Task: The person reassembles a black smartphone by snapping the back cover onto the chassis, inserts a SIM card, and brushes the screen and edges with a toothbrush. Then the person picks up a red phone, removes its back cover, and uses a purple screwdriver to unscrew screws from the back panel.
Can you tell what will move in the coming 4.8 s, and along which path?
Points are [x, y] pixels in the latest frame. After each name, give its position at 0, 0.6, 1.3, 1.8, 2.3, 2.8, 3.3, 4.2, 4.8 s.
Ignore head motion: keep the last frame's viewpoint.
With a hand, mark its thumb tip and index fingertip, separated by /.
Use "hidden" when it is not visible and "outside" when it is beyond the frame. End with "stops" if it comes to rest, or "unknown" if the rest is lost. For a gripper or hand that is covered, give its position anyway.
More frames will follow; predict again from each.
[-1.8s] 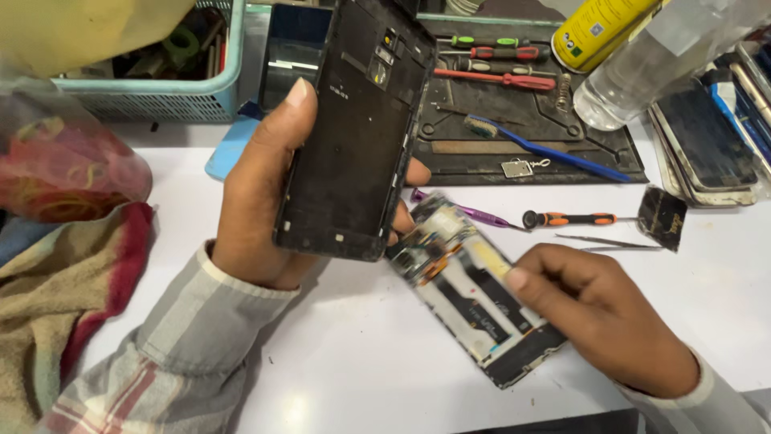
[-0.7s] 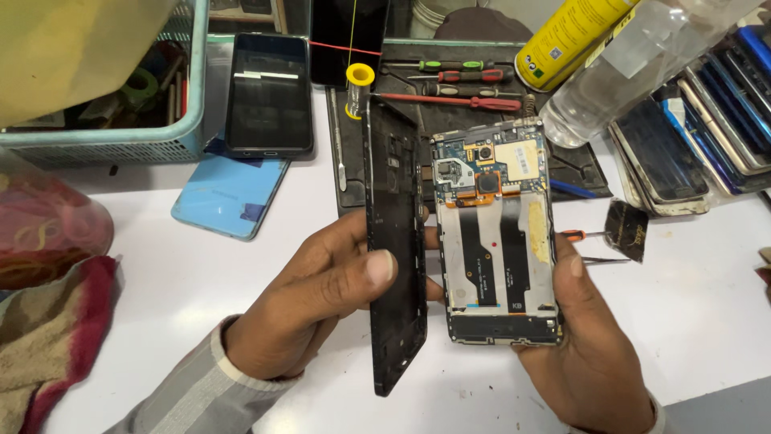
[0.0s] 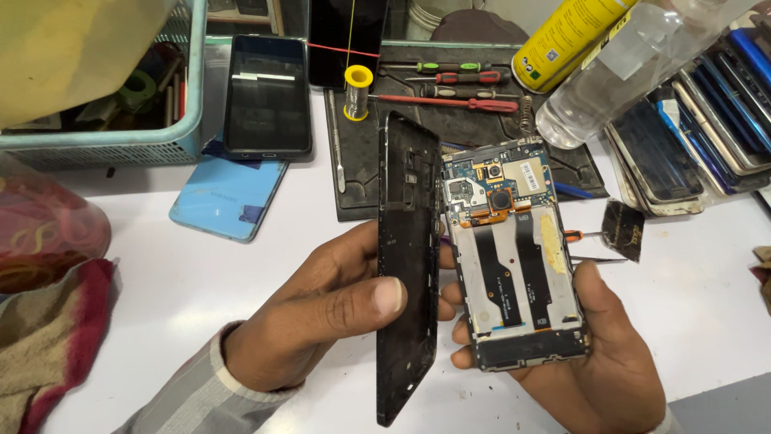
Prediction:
black smartphone chassis with screen: [513, 253] [530, 248] [531, 252] [506, 262] [478, 233] [458, 236] [445, 242] [421, 248] [415, 249]
black phone back cover: [408, 265] [403, 260] [400, 260] [398, 263] [388, 243] [391, 243] [394, 246] [397, 246] [405, 248]
left hand: [399, 280]/[442, 248] [384, 276]/[428, 251] [379, 279]/[429, 254] [381, 269]/[426, 240] [375, 248]/[412, 226] [388, 254]/[414, 223] [401, 255]/[405, 231] [408, 262]/[404, 234] [419, 270]/[407, 235]
right hand: [591, 262]/[487, 236] [608, 266]/[499, 242] [613, 275]/[499, 244] [578, 293]/[487, 249] [543, 273]/[462, 219] [511, 277]/[449, 227] [489, 280]/[439, 227] [443, 294]/[416, 228] [425, 302]/[416, 228]

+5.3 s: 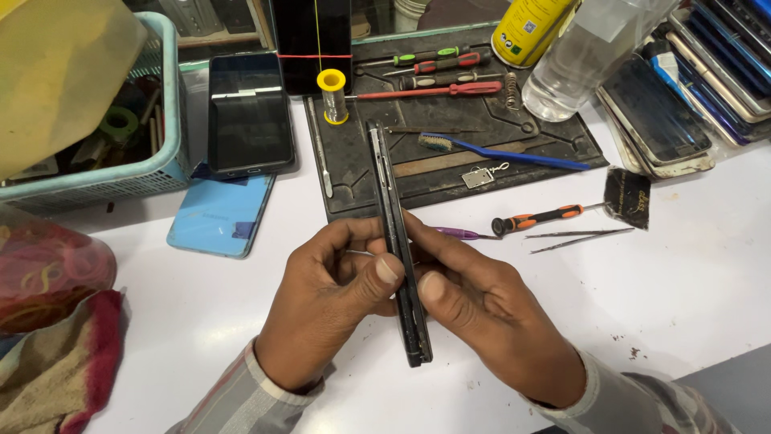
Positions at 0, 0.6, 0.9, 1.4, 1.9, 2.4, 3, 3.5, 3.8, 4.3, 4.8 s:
black smartphone chassis with screen: [405, 244] [404, 247] [407, 240] [410, 222] [375, 192] [392, 208] [391, 196] [329, 185] [377, 229] [385, 246] [389, 245]
black phone back cover: [393, 244] [398, 247] [402, 240] [396, 222] hidden hidden hidden hidden [377, 216] [384, 236] [388, 230]
left hand: [393, 259]/[395, 235] [405, 262]/[404, 240] [412, 261]/[401, 229] [404, 284]/[409, 234] [353, 242]/[357, 203] [366, 252]/[366, 235] [374, 252]/[371, 233] [363, 234]/[337, 184] [346, 241]/[305, 179] [367, 246]/[365, 228] [359, 244]/[353, 230]
right hand: [431, 282]/[403, 224] [422, 291]/[404, 226] [419, 288]/[409, 219] [427, 273]/[432, 250] [474, 145]/[453, 140] [465, 169]/[448, 188] [420, 231]/[415, 236] [420, 240]/[414, 220] [443, 233]/[443, 207] [429, 254]/[431, 210] [434, 249]/[437, 216]

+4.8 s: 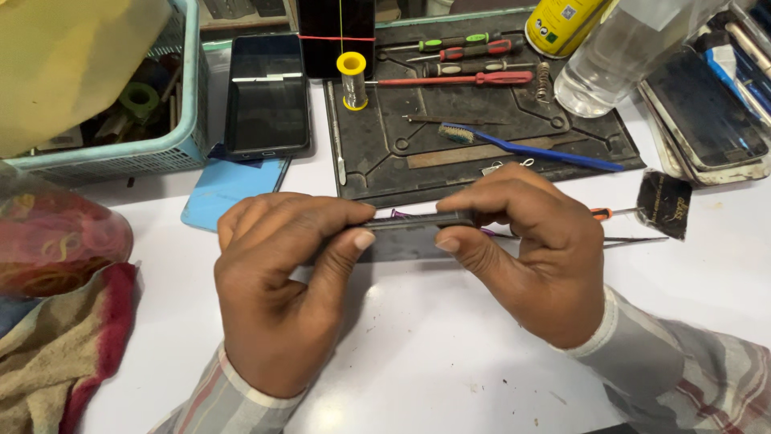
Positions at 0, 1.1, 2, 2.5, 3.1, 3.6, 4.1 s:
black smartphone chassis with screen: [398, 237] [400, 225] [366, 202] [360, 192] [401, 244] [384, 232] [385, 229]
black phone back cover: [398, 222] [401, 214] [368, 166] [361, 167] [401, 237] [384, 224] [386, 206]
left hand: [365, 235]/[361, 220] [365, 239]/[359, 202] [342, 228]/[342, 209] [315, 209]/[290, 147] [387, 251]/[393, 221] [358, 238]/[348, 214] [341, 228]/[330, 206]
right hand: [444, 246]/[451, 211] [464, 250]/[469, 213] [454, 240]/[469, 227] [457, 228]/[462, 195] [437, 258]/[450, 224] [440, 250]/[447, 215] [433, 251]/[443, 223]

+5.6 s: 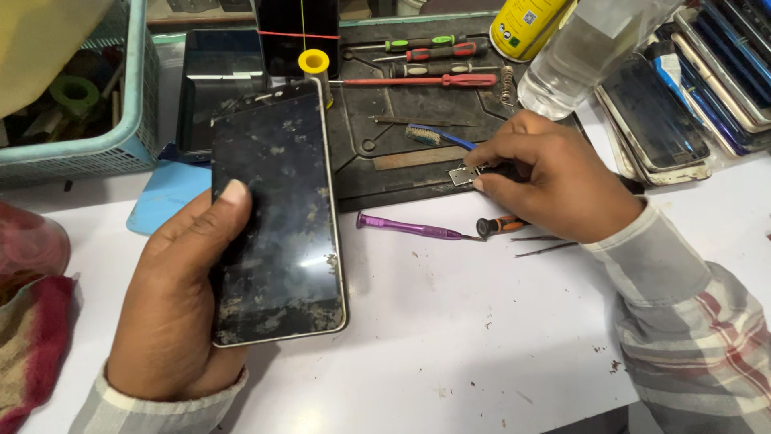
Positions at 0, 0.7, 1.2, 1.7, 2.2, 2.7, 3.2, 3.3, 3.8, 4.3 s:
black smartphone chassis with screen: [277, 213] [287, 225] [294, 182] [283, 154] [292, 176] [299, 180] [299, 182] [303, 184] [303, 184] [311, 188]
small silver SIM card tray: [463, 176] [496, 123] [464, 169] [429, 181] [393, 247] [384, 258] [385, 260] [386, 261] [378, 262] [381, 273]
left hand: [232, 188]/[285, 192] [214, 198]/[237, 204] [189, 181]/[242, 175] [295, 232]/[293, 185] [323, 264]/[319, 186] [331, 270]/[323, 197] [330, 272]/[320, 202] [335, 276]/[324, 203] [336, 273]/[325, 203] [342, 280]/[327, 200]
right hand: [482, 187]/[471, 164] [512, 130]/[504, 116] [491, 159]/[470, 154] [452, 206]/[435, 162] [414, 271]/[406, 217] [411, 281]/[396, 230] [415, 283]/[394, 238] [413, 284]/[392, 239] [410, 259]/[377, 237] [403, 267]/[387, 290]

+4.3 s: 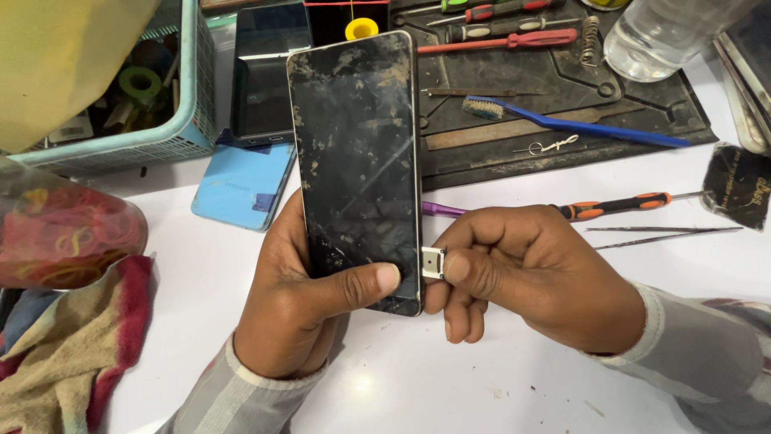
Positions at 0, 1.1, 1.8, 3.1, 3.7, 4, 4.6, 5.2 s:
black smartphone chassis with screen: [358, 174] [371, 173] [334, 164] [382, 201] [377, 189] [383, 190] [394, 201] [420, 220]
small silver SIM card tray: [432, 262] [437, 257] [462, 228] [436, 258] [437, 264] [438, 269] hidden hidden
left hand: [389, 272]/[375, 186] [404, 271]/[377, 188] [364, 238]/[353, 176] [394, 261]/[395, 202] [390, 270]/[392, 198] [395, 274]/[393, 196] [402, 282]/[395, 196] [394, 287]/[424, 221]
right hand: [456, 259]/[438, 282] [452, 266]/[449, 263] [489, 246]/[492, 227] [462, 260]/[453, 227] [467, 259]/[436, 276] [457, 266]/[433, 285] [453, 280]/[445, 302] [460, 288]/[438, 315]

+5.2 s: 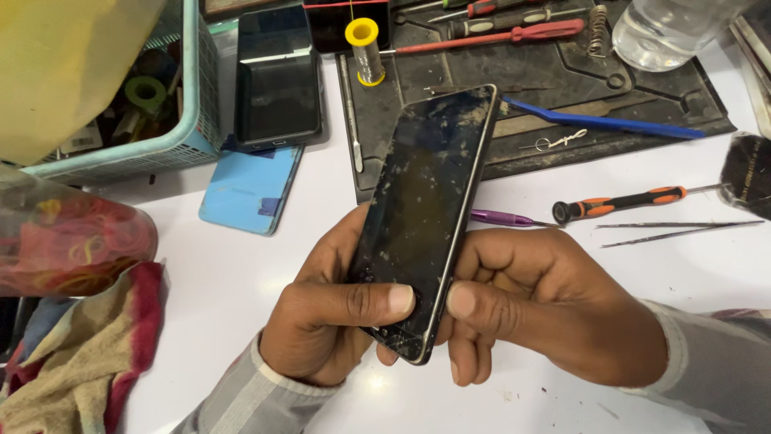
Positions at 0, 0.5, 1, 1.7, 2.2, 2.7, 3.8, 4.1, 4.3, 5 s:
black smartphone chassis with screen: [424, 222] [428, 230] [410, 214] [402, 200] [428, 180] [348, 237] [388, 283] [388, 307] [364, 326] [346, 323]
black phone back cover: hidden hidden hidden hidden hidden hidden hidden hidden [354, 327] [337, 325]
blue toothbrush: [588, 121] [588, 121] [588, 121] [588, 121] [588, 121] [588, 121] [445, 229] [471, 200] [459, 189] [443, 243]
left hand: [399, 290]/[429, 222] [404, 305]/[428, 220] [408, 286]/[420, 203] [408, 286]/[388, 195] [366, 233]/[333, 178] [286, 203]/[359, 143] [276, 182]/[445, 211] [288, 195]/[455, 213] [336, 165]/[432, 218] [327, 165]/[408, 206]
right hand: [465, 290]/[445, 317] [472, 293]/[441, 320] [467, 290]/[446, 310] [453, 300]/[442, 296] [522, 200]/[504, 190] [464, 292]/[451, 324] [476, 237]/[453, 233] [498, 211]/[484, 196] [468, 200]/[467, 186] [459, 258]/[443, 245]

